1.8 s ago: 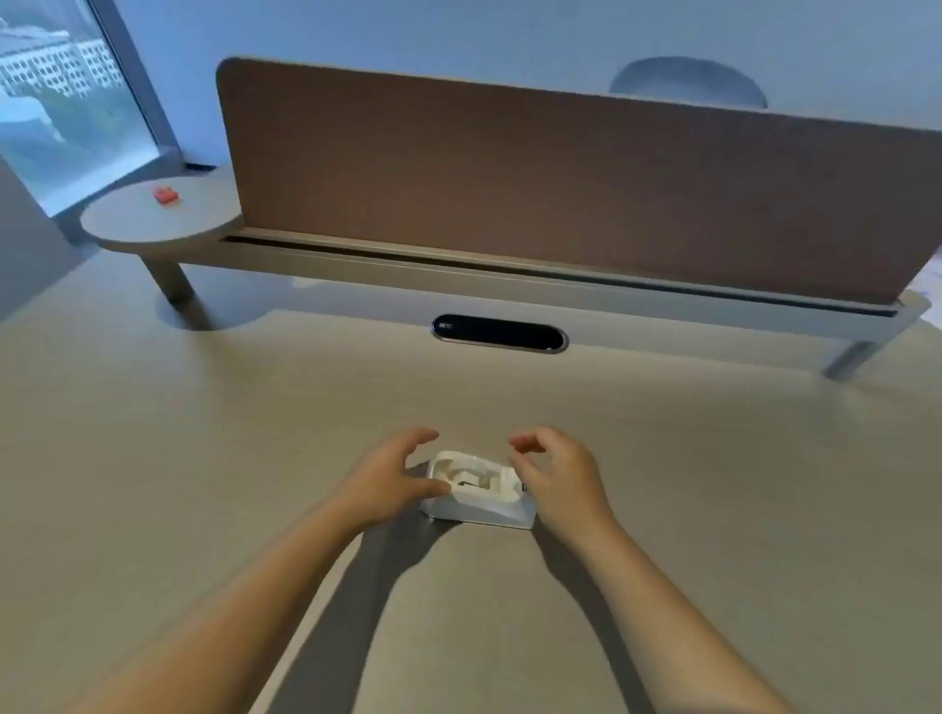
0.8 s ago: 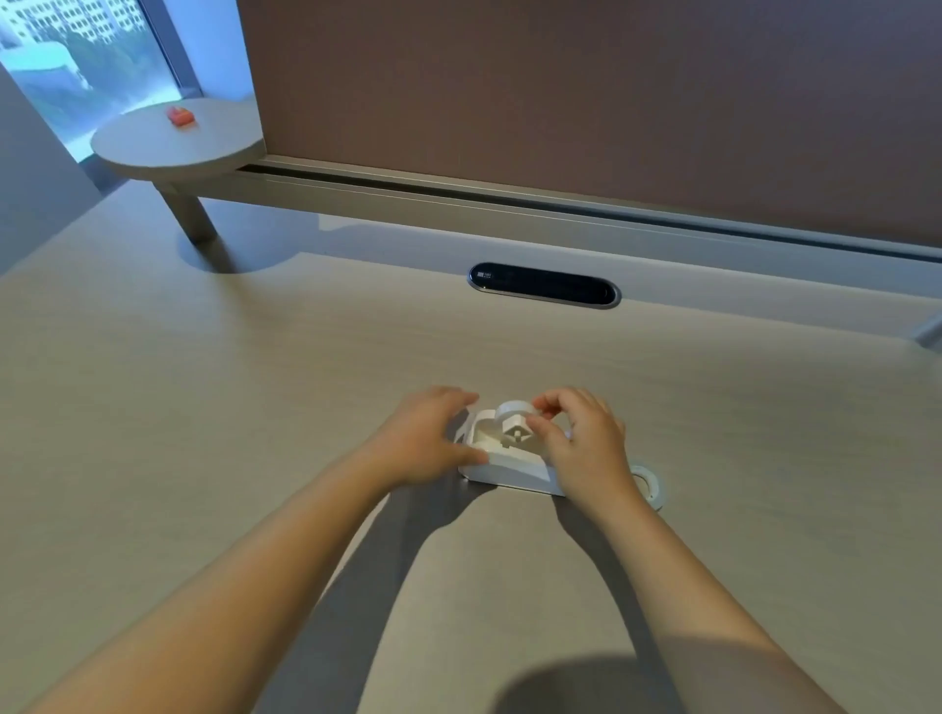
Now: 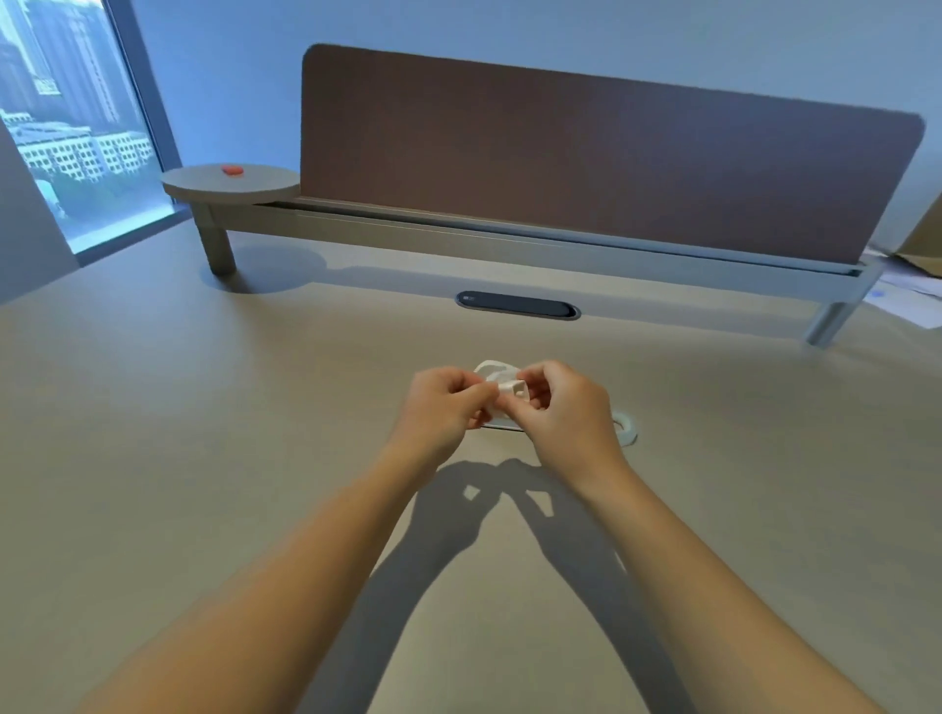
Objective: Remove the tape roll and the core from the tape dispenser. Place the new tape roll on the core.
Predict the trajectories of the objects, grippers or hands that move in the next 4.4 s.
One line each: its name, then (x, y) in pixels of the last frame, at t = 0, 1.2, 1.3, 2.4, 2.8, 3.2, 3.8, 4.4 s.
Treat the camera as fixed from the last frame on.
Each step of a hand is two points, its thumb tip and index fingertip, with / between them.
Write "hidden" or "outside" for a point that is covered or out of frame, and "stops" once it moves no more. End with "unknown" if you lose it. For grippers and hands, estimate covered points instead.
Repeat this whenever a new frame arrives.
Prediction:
white plastic dispenser core: (514, 389) (693, 458) (694, 461) (593, 443) (571, 441) (565, 444) (583, 463) (575, 467)
empty white tape roll ring: (497, 383) (511, 466) stops
full pale blue tape roll: (623, 428) (618, 428) (618, 429) (568, 434) (546, 435) (547, 440) (573, 457) (565, 459)
left hand: (496, 385)/(502, 403) (610, 431)/(613, 414) (610, 431)/(610, 418) (567, 428)/(586, 435) (548, 429)/(564, 440) (549, 433)/(561, 446) (570, 444)/(579, 456) (564, 453)/(560, 455)
right hand: (491, 380)/(508, 375) (676, 456)/(686, 444) (676, 458)/(686, 449) (587, 440)/(586, 419) (562, 440)/(563, 426) (558, 448)/(555, 431) (581, 425)/(581, 451) (573, 433)/(577, 454)

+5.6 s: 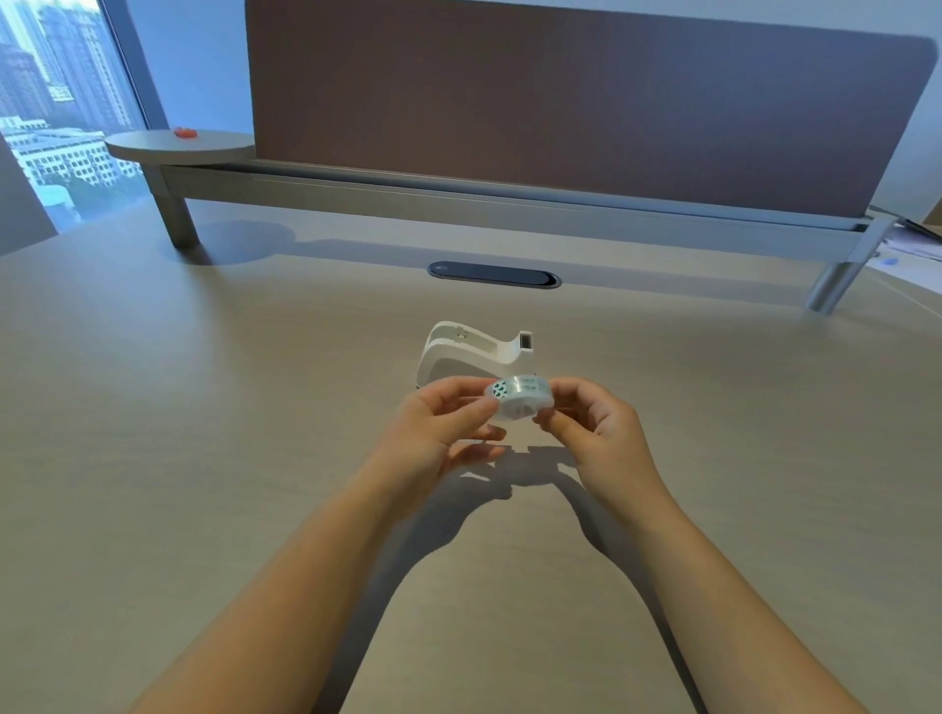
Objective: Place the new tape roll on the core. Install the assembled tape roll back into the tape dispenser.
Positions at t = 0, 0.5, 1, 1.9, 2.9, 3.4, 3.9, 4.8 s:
white plastic dispenser core: (520, 408) (438, 365) (452, 318) (466, 343) stops
full pale blue tape roll: (520, 396) (438, 361) (451, 316) (470, 335) (461, 337) stops
left hand: (500, 397)/(515, 387) (425, 349)/(437, 344) (445, 297)/(446, 289) (454, 319)/(465, 321) (463, 347)/(451, 312) (463, 354)/(453, 315) stops
right hand: (537, 396)/(531, 391) (519, 379)/(518, 352) (468, 364)/(496, 315) (468, 363)/(482, 323) (479, 306)/(476, 322) (479, 315)/(481, 324) (479, 312)/(474, 319) (451, 309)/(484, 334)

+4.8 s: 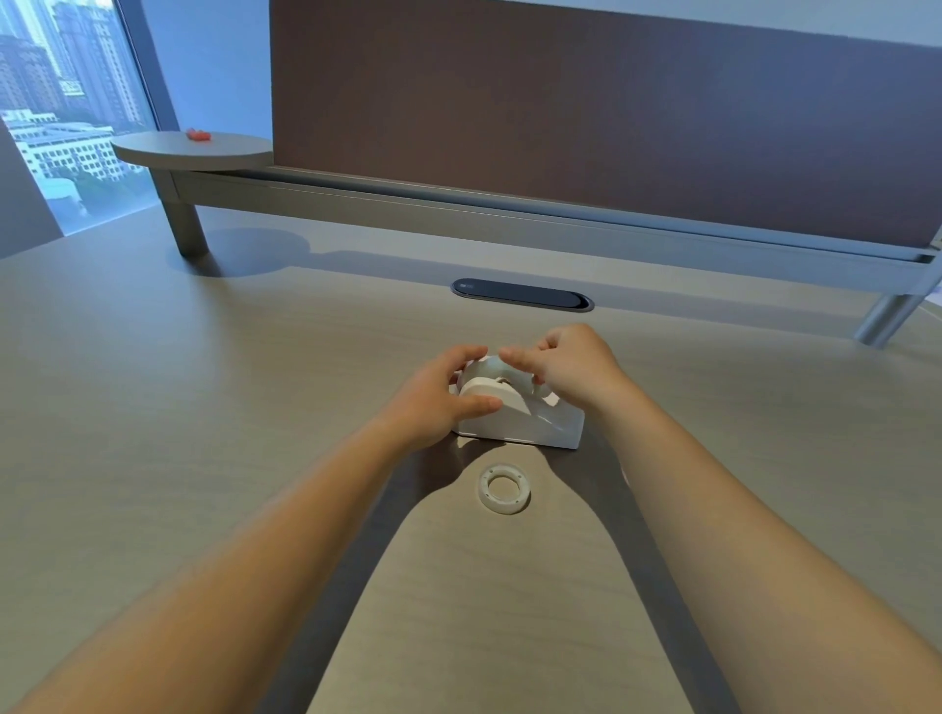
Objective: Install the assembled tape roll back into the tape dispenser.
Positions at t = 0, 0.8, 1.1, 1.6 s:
right hand: (491, 343)/(529, 373) (540, 343)/(549, 353) (562, 368)/(582, 363) (564, 380)/(579, 410)

